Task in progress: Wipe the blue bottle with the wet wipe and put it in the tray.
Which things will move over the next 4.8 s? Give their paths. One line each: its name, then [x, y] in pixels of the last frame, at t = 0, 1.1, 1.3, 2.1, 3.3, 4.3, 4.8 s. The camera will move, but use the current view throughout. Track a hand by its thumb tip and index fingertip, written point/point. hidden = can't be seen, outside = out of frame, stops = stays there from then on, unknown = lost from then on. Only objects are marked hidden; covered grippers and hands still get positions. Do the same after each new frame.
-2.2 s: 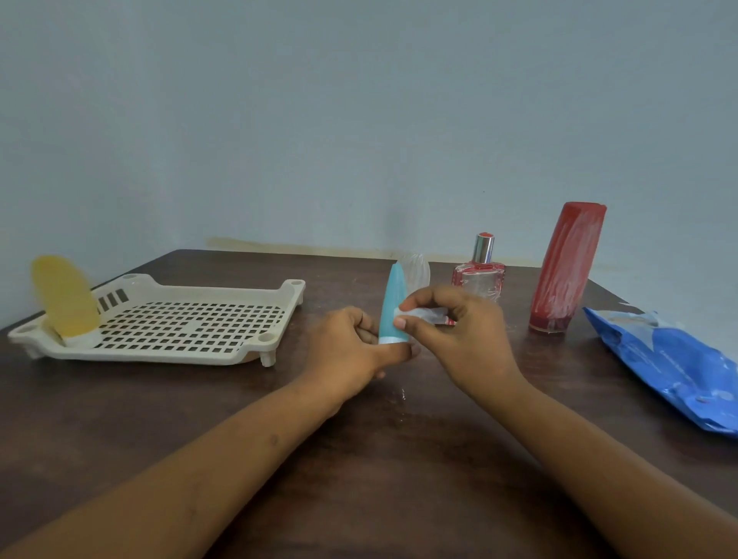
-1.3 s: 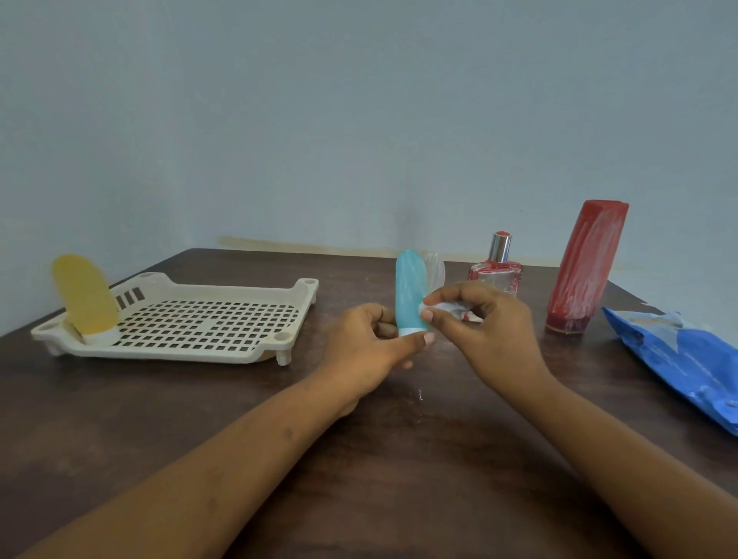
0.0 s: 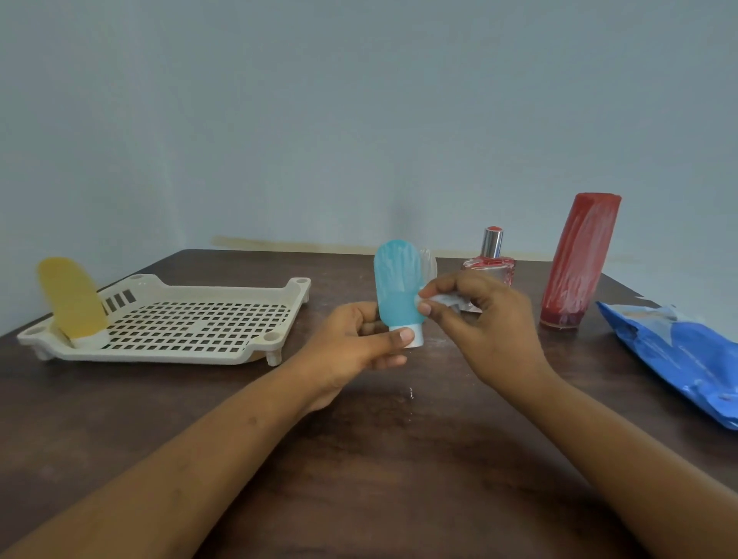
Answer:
blue squeeze bottle: [399, 292] [401, 304] [409, 308] [399, 300] [405, 310] [398, 309] [408, 309]
white wet wipe: [450, 302] [437, 312] [450, 299] [423, 308] [423, 312] [411, 331] [411, 318]
left hand: [413, 333]/[417, 315] [415, 346]/[413, 320] [422, 349]/[419, 325] [429, 343]/[398, 325] [433, 351]/[404, 331] [426, 355]/[403, 328] [424, 340]/[402, 318]
right hand: [421, 300]/[421, 292] [415, 314]/[415, 305] [428, 298]/[427, 289] [401, 308]/[421, 287] [412, 316]/[407, 311] [407, 335]/[392, 318] [410, 324]/[403, 314]

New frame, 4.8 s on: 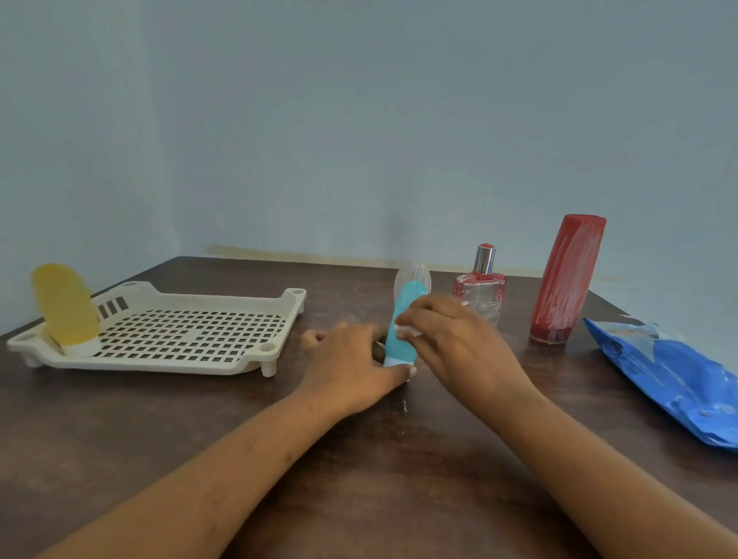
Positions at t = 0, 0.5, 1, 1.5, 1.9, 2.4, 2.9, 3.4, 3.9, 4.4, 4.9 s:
blue squeeze bottle: [402, 323] [402, 340] [415, 329] [407, 333] [401, 334] [399, 335] [390, 332] [381, 329] [381, 330] [390, 330] [397, 329]
white wet wipe: [406, 332] [399, 330] [427, 284] [436, 312] [416, 297] [426, 311] [419, 328] [417, 329] [415, 328] [417, 329] [424, 316]
left hand: [418, 353]/[396, 330] [419, 356]/[397, 326] [424, 363]/[403, 329] [421, 367]/[400, 320] [419, 374]/[401, 324] [418, 375]/[398, 317] [415, 376]/[398, 323] [409, 369]/[396, 328] [413, 370]/[400, 329] [418, 367]/[400, 325] [424, 367]/[399, 322]
right hand: [405, 337]/[398, 327] [407, 352]/[396, 333] [433, 281]/[419, 276] [442, 295]/[425, 292] [421, 283]/[406, 275] [432, 294]/[415, 286] [420, 313]/[411, 301] [403, 333]/[403, 319] [401, 328]/[393, 316] [404, 331]/[396, 322] [415, 317]/[406, 306]

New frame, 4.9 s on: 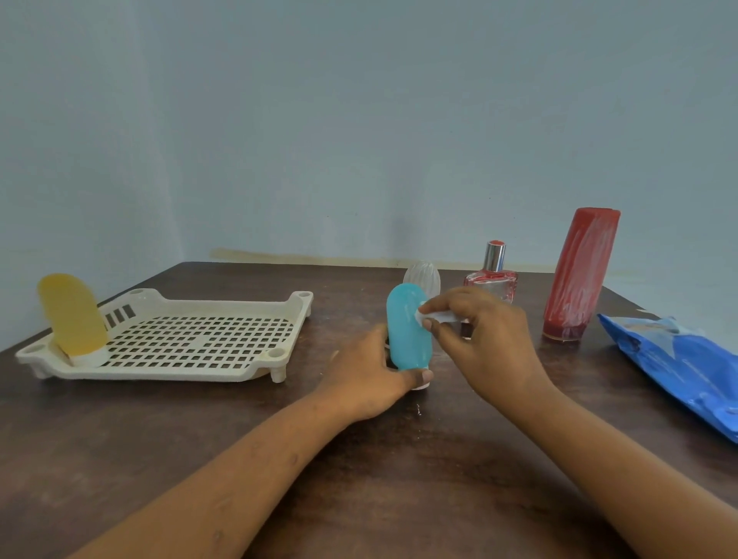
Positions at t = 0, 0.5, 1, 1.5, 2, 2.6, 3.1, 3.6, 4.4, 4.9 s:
blue squeeze bottle: [408, 331] [410, 332] [413, 331] [401, 333] [417, 333] [387, 300] [411, 329] [428, 351] [424, 359] [442, 320]
white wet wipe: [436, 317] [431, 309] [436, 302] [411, 333] [453, 301] [428, 336] [445, 315] [462, 304] [447, 311] hidden
left hand: [437, 369]/[409, 323] [441, 369]/[413, 327] [443, 370]/[412, 329] [434, 370]/[410, 333] [444, 372]/[417, 323] [412, 329]/[400, 306] [421, 362]/[429, 353] [434, 392]/[441, 380] [440, 403]/[422, 311] [422, 397]/[401, 308]
right hand: [426, 319]/[417, 307] [421, 307]/[413, 298] [424, 300]/[418, 290] [415, 344]/[396, 338] [437, 300]/[440, 295] [423, 331]/[425, 327] [439, 309]/[436, 300] [452, 297]/[438, 287] [430, 306]/[425, 302] [397, 363]/[394, 371]

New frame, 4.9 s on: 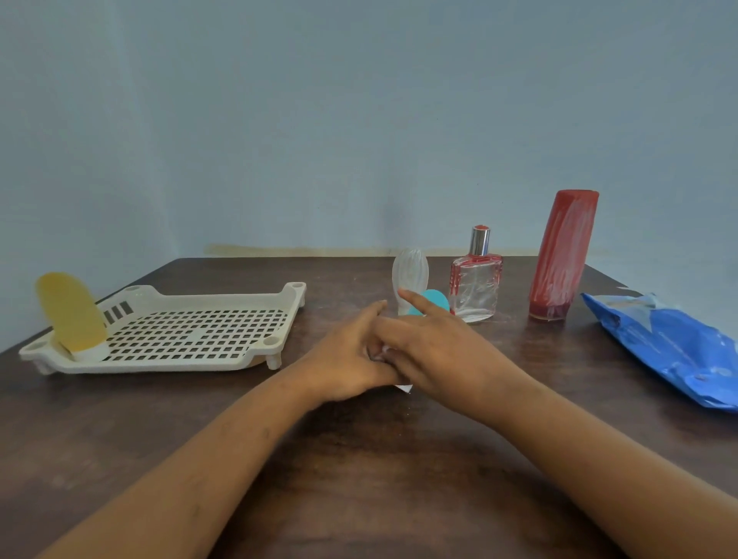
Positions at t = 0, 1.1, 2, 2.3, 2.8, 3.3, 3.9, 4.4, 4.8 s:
blue squeeze bottle: [429, 303] [406, 299] [369, 262] [368, 256] [372, 248] [362, 251] [380, 259] [385, 279] [389, 298]
white wet wipe: hidden [437, 294] [389, 303] [406, 297] [410, 289] [413, 296] [414, 291] [444, 262] [415, 281]
left hand: [411, 377]/[390, 293] [409, 329]/[383, 287] [384, 291]/[374, 275] [388, 288]/[375, 264] [392, 289]/[371, 253] [392, 294]/[362, 252] [411, 310]/[369, 260] [400, 316]/[351, 264] [379, 319]/[373, 264]
right hand: [386, 346]/[383, 352] [429, 294]/[429, 276] [399, 314]/[381, 304] [409, 299]/[398, 284] [402, 295]/[395, 274] [403, 297]/[403, 287] [402, 304]/[407, 295] [440, 272]/[443, 258] [423, 306]/[411, 283]

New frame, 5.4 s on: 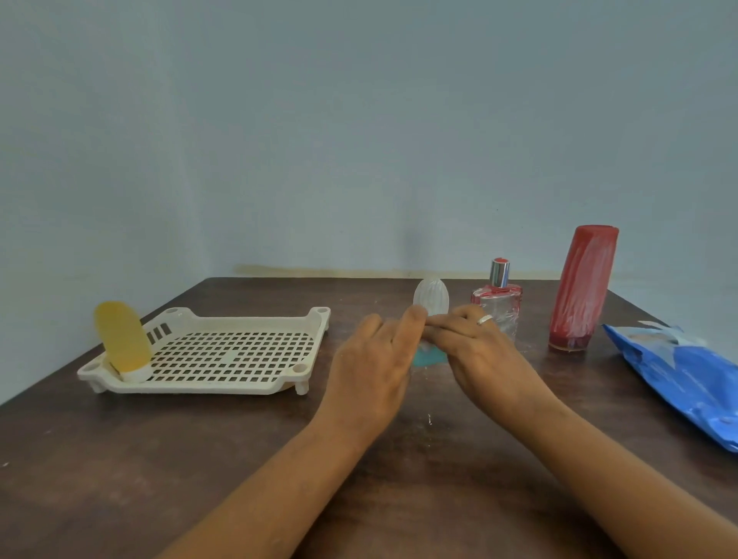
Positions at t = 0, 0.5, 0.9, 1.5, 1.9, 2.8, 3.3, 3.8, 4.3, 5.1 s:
blue squeeze bottle: [428, 356] [391, 300] [249, 263] [158, 328] [167, 339] [151, 340] [159, 340] [169, 342] [160, 338] [159, 337]
white wet wipe: [448, 325] [457, 333] [388, 362] [322, 334] [326, 339] [341, 334] [336, 340] [333, 343] stops
left hand: [402, 366]/[416, 316] [383, 328]/[364, 305] [267, 291]/[248, 279] [175, 353]/[162, 332] [178, 364]/[164, 343] [150, 335]/[112, 309] [142, 324]/[178, 298] [154, 334]/[184, 309] [143, 332]/[174, 304] [147, 328]/[172, 299]
right hand: [443, 342]/[415, 329] [474, 339]/[454, 324] [405, 373]/[387, 367] [333, 331]/[319, 336] [331, 333]/[315, 337] [352, 325]/[334, 325] [347, 330]/[327, 326] [344, 334]/[324, 332] stops

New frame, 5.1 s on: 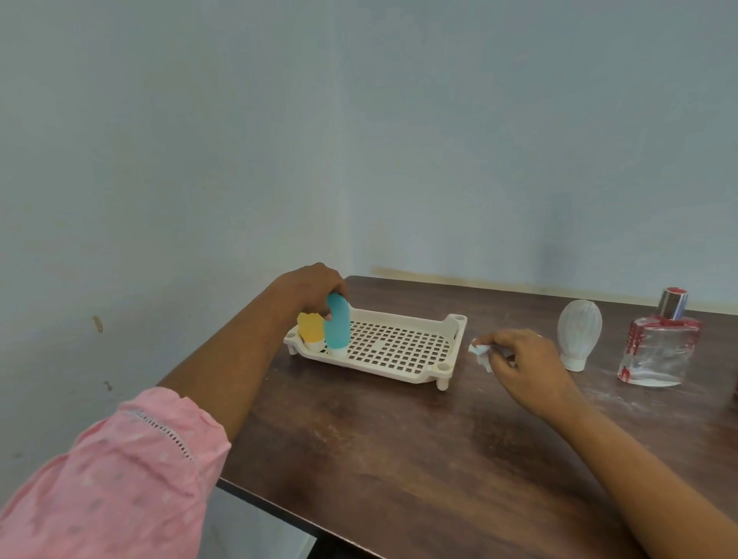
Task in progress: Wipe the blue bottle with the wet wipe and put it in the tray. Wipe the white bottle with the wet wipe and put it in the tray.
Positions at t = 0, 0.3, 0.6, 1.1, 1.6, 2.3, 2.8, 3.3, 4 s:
white wet wipe: [480, 354] [480, 353] [484, 353] [625, 374] [640, 382] [625, 381] [618, 382] stops
white squeeze bottle: [579, 333] [579, 333] [579, 333] [579, 333] [572, 332] [562, 359] stops
left hand: [327, 315]/[342, 295] [322, 320]/[343, 298] [355, 302]/[385, 273] [566, 367]/[539, 305] [594, 369]/[560, 319] [592, 400]/[553, 356] [590, 391]/[556, 353] [595, 399]/[561, 356] [597, 403]/[563, 359]
right hand: [489, 347]/[469, 342] [491, 346]/[470, 342] [494, 345]/[473, 343] [634, 364]/[629, 343] [637, 374]/[634, 371] [615, 374]/[608, 358] [595, 373]/[594, 363] [588, 375]/[587, 366] [593, 372]/[590, 363]

